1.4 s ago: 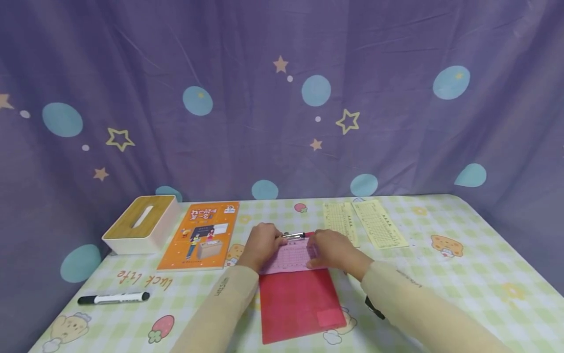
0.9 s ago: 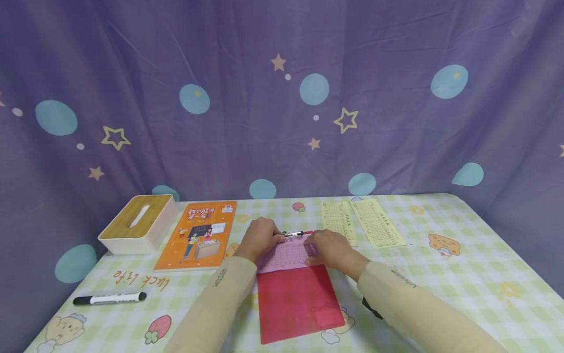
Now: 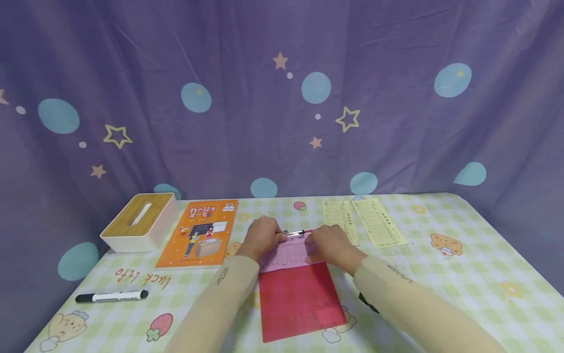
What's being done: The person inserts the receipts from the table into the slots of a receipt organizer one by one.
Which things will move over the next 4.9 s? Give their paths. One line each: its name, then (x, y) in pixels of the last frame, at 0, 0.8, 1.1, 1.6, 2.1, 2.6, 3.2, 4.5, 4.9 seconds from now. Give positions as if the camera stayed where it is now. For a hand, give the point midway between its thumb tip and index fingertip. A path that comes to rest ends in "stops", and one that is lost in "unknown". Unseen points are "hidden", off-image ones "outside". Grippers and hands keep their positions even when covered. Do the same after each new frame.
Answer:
yellow receipt: (339, 221) (339, 221) (339, 221) (339, 221) (339, 221) (339, 221) (340, 222) (336, 208) (328, 213)
right hand: (301, 253) (300, 251) (300, 251) (299, 251) (310, 240) (346, 232) (342, 240) (348, 214) (350, 213)

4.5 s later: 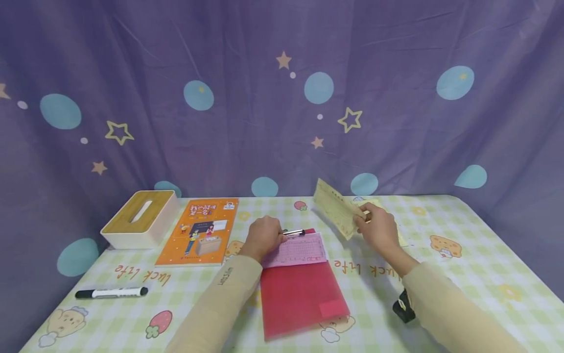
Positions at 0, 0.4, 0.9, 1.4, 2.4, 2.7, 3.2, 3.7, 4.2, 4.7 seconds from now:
yellow receipt: (337, 208) (330, 213) (309, 262) (294, 259) (288, 256) (287, 257) (287, 256) (287, 254) stops
right hand: (349, 215) (351, 213) (328, 246) (307, 246) (303, 244) (303, 244) (297, 247) stops

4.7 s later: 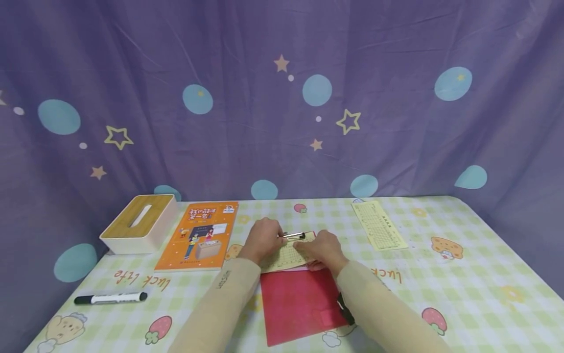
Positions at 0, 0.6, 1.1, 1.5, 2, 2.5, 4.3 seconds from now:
pink receipt: (295, 257) (295, 257) (316, 260) (317, 262) (316, 260) (320, 254) (321, 252)
right hand: (297, 247) (304, 246) (320, 248) (316, 252) (315, 250) (314, 246) (397, 240)

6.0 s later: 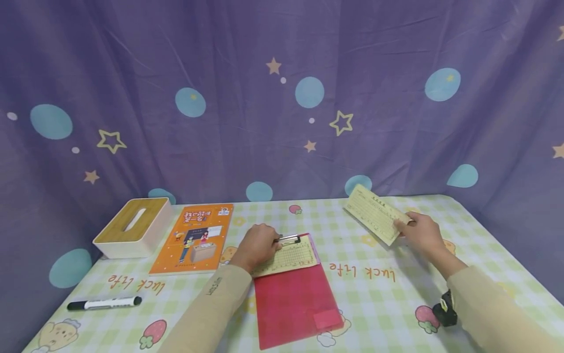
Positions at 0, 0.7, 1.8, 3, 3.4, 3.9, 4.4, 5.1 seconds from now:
yellow receipt: (376, 214) (360, 212) (295, 268) (281, 260) (281, 258) (281, 257) (280, 256) (284, 253)
right hand: (390, 222) (387, 213) (314, 251) (297, 254) (295, 253) (295, 252) (295, 252) (310, 248)

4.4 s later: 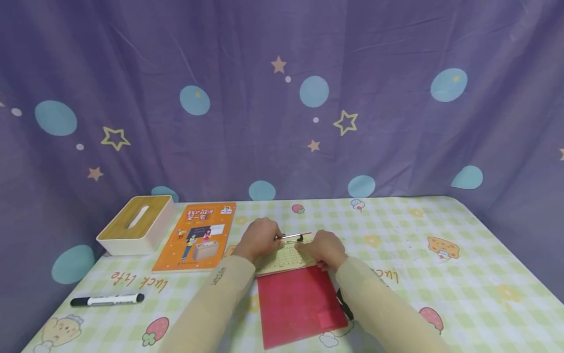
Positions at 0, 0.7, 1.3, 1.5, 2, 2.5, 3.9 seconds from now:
left hand: (277, 241) (275, 244) (276, 245) (275, 246) (276, 282) (276, 300) (286, 289)
right hand: (298, 252) (313, 247) (302, 264) (303, 265) (304, 276) (309, 289) (316, 281)

